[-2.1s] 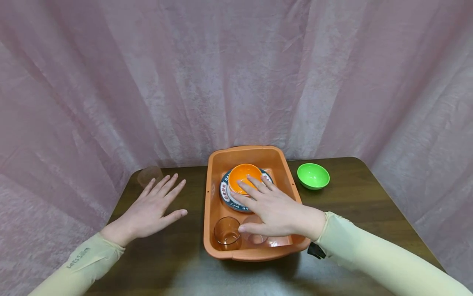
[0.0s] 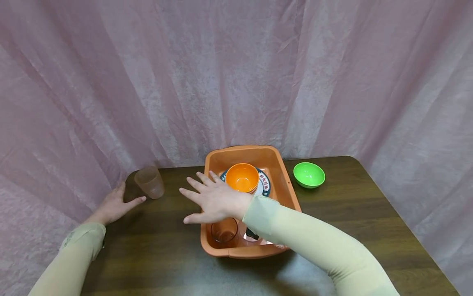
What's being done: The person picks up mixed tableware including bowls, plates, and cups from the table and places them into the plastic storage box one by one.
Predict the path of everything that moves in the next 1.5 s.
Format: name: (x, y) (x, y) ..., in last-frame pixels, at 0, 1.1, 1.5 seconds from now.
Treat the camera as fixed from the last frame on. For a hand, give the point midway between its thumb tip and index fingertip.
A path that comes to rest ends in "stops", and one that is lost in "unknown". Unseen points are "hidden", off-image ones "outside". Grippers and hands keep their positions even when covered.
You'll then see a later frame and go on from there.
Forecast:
left hand: (132, 188) (152, 185) (157, 185)

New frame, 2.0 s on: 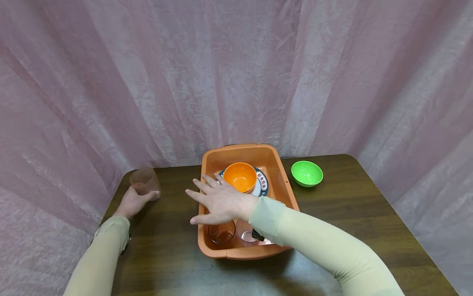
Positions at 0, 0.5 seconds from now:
left hand: (149, 188) (152, 198)

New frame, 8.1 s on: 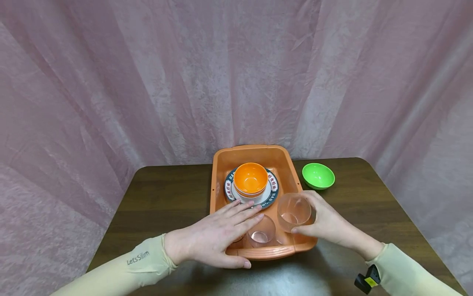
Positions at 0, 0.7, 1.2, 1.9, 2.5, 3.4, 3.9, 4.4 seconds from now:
translucent peach plastic cup: (293, 212) (288, 219) stops
right hand: (289, 212) (285, 220) (285, 221) (295, 206) (294, 223) (307, 209) (317, 198) (326, 189)

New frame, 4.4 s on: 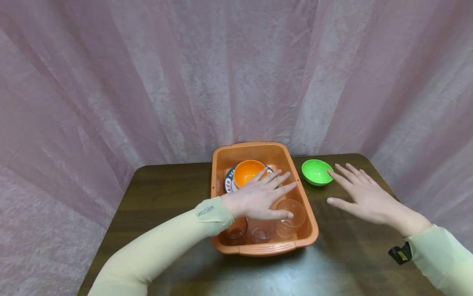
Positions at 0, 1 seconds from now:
right hand: (326, 185) (328, 172)

